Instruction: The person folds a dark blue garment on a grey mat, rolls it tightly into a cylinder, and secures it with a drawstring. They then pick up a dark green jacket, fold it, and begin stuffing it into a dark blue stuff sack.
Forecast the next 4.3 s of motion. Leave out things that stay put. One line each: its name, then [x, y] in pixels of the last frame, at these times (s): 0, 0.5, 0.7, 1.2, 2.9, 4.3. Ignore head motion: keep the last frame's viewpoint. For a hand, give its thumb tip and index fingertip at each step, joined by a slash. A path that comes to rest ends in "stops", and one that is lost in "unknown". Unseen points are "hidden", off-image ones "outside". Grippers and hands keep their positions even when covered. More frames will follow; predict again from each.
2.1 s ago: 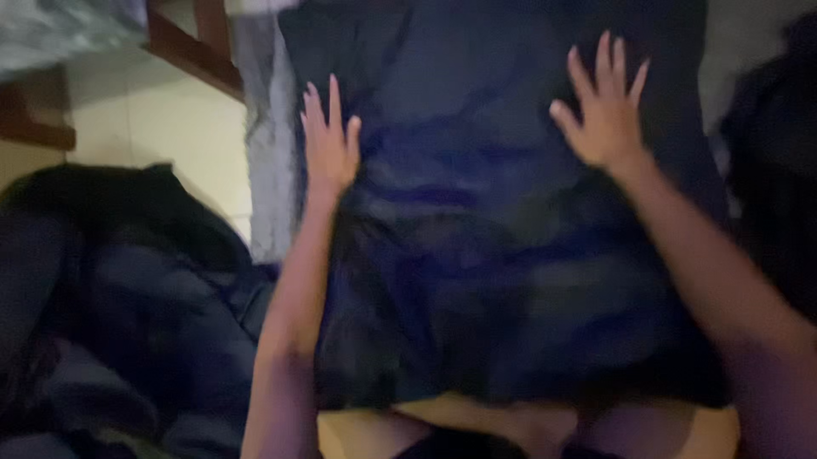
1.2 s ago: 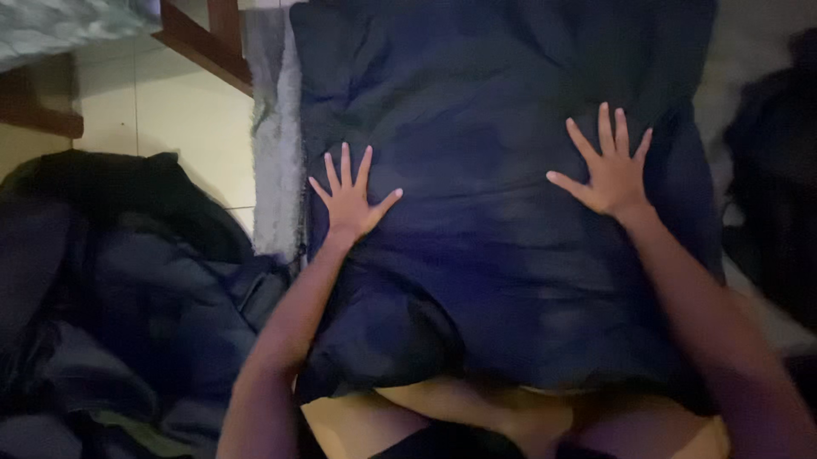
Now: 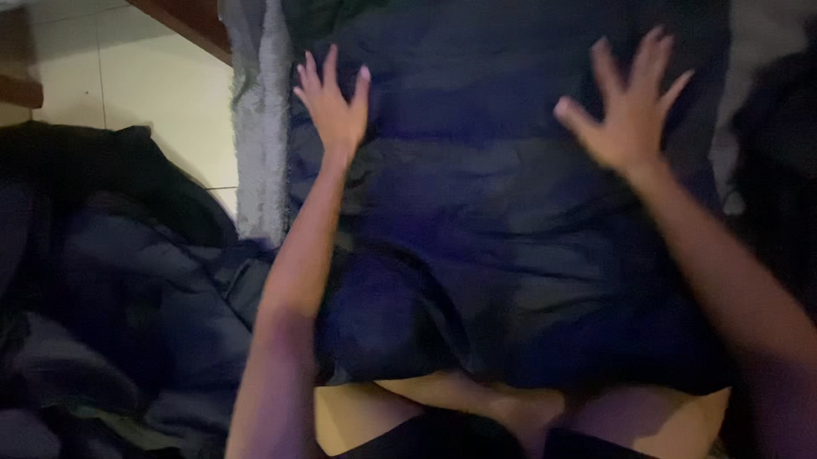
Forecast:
dark blue garment: [508, 172] [510, 172] [509, 169] [513, 188] [512, 101] [504, 103]
left hand: [369, 58]/[334, 29] [377, 204]/[373, 180] [365, 272]/[366, 227] [372, 386]/[388, 294] outside [274, 147]/[279, 151]
right hand: [557, 112]/[598, 45] [604, 184]/[609, 137] [602, 246]/[594, 205] [598, 346]/[585, 274] unknown

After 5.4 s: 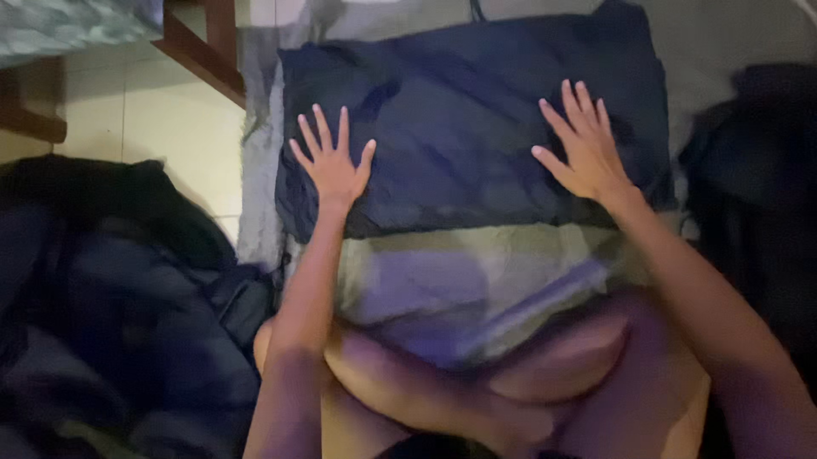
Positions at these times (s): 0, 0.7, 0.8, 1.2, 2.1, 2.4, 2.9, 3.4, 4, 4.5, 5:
dark blue garment: [475, 130] [474, 124] [468, 126] [471, 128] [478, 129] [479, 139] [478, 132] [480, 132] [477, 134] [476, 128] [378, 137]
left hand: [379, 142]/[347, 104] [388, 119]/[349, 75] [372, 118]/[333, 78] [380, 151]/[354, 128] [348, 195]/[326, 168] [335, 221]/[314, 184] [304, 222]/[292, 211] [362, 203]/[338, 174] [334, 202]/[309, 188] [386, 203]/[358, 174] [307, 185]/[342, 157]
right hand: [536, 153]/[539, 108] [521, 98]/[535, 50] [550, 96]/[574, 47] [527, 160]/[535, 110] [560, 183]/[575, 156] [555, 206]/[575, 163] [607, 202]/[585, 166] [561, 220]/[569, 163] [613, 189]/[672, 176] [623, 157]/[624, 148] [393, 145]/[360, 95]

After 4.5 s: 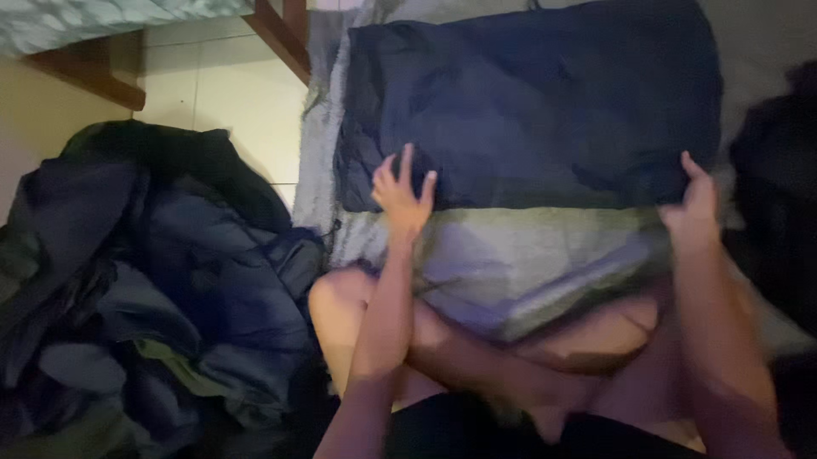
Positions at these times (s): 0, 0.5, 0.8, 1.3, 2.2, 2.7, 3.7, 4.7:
dark blue garment: [530, 111] [439, 113] [402, 112] [423, 114] [401, 123] [504, 146] [507, 158] [501, 161]
left hand: [438, 178]/[413, 149] [369, 154]/[402, 131] [335, 145]/[345, 134] [357, 169]/[334, 142] [366, 158]/[345, 159] [466, 190]/[461, 191] [440, 102]/[438, 130] [452, 114]/[424, 100]
right hand: [677, 146]/[677, 139] [452, 121]/[426, 72] [350, 200]/[341, 155] [517, 124]/[530, 114] [428, 146]/[482, 123] [540, 187]/[567, 178] [502, 141]/[534, 77] [483, 151]/[511, 89]

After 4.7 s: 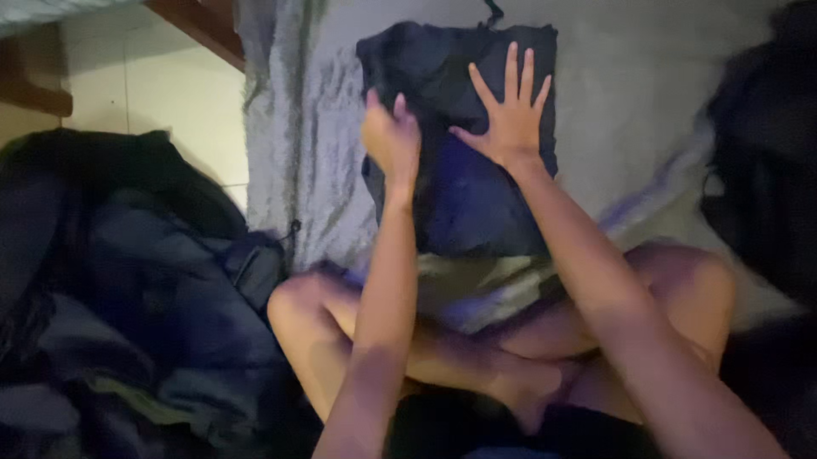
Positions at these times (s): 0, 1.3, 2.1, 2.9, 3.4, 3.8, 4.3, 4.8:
dark blue garment: [462, 140] [464, 140] [464, 131] [463, 138] [462, 136] [464, 140] [436, 124] [413, 110]
left hand: [403, 92]/[371, 79] [411, 124]/[376, 118] [402, 137]/[368, 130] [442, 153]/[416, 120] [423, 107]/[390, 101] [404, 90]/[357, 94] [514, 76]/[507, 77] [427, 171]/[363, 157]
right hand: [443, 130]/[466, 58] [469, 139]/[501, 70] [450, 165]/[481, 95] [452, 176]/[475, 109] [489, 82]/[519, 33] [476, 83]/[537, 27] [404, 240]/[446, 226] [473, 142]/[518, 70]

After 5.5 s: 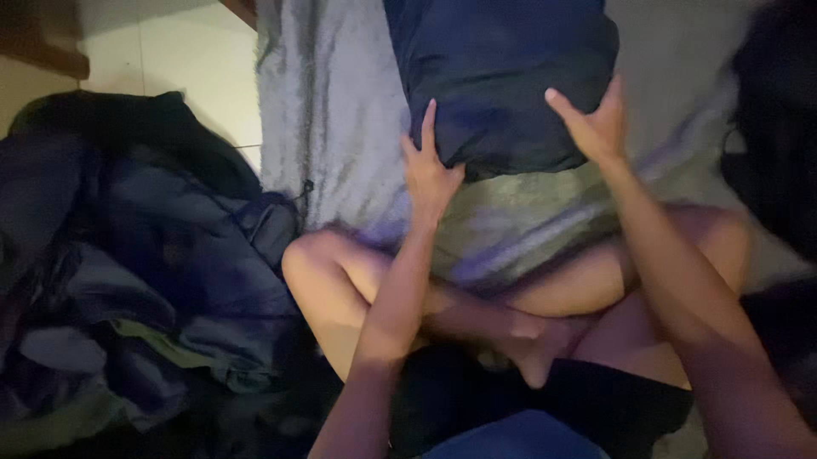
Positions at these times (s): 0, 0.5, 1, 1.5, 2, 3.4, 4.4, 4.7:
dark blue garment: [504, 70] [512, 92] [521, 92] [513, 85] [510, 91] [510, 102] [508, 99] [509, 112]
left hand: [458, 168]/[432, 103] [451, 188]/[437, 122] [486, 213]/[497, 162] [469, 173]/[484, 153] [465, 170]/[469, 164] [492, 196]/[475, 152] [501, 159]/[475, 141] [491, 197]/[474, 133]
right hand: [541, 88]/[607, 77] [535, 139]/[584, 135] [541, 169]/[586, 121] [532, 174]/[520, 145] [534, 168]/[523, 159] [492, 188]/[519, 176] [515, 166]/[529, 147] [533, 176]/[539, 164]

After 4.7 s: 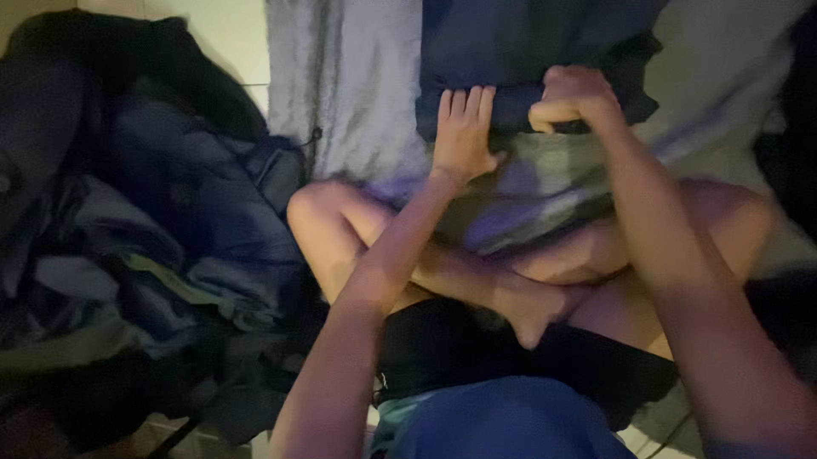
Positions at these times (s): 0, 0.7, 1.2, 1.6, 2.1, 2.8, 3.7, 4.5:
dark blue garment: [536, 66] [543, 44] [531, 57] [532, 70] [525, 65] [530, 76] [531, 82] [527, 94]
left hand: [505, 159]/[495, 87] [512, 129]/[488, 102] [517, 131]/[480, 104] [511, 134]/[479, 117] [496, 150]/[499, 78] [511, 132]/[493, 106] [516, 118]/[487, 96] [504, 147]/[514, 88]
right hand: [552, 140]/[560, 127] [532, 126]/[548, 96] [538, 140]/[546, 109] [531, 157]/[544, 92] [508, 121]/[533, 100] [521, 118]/[543, 100] [539, 139]/[544, 121] [518, 153]/[534, 81]

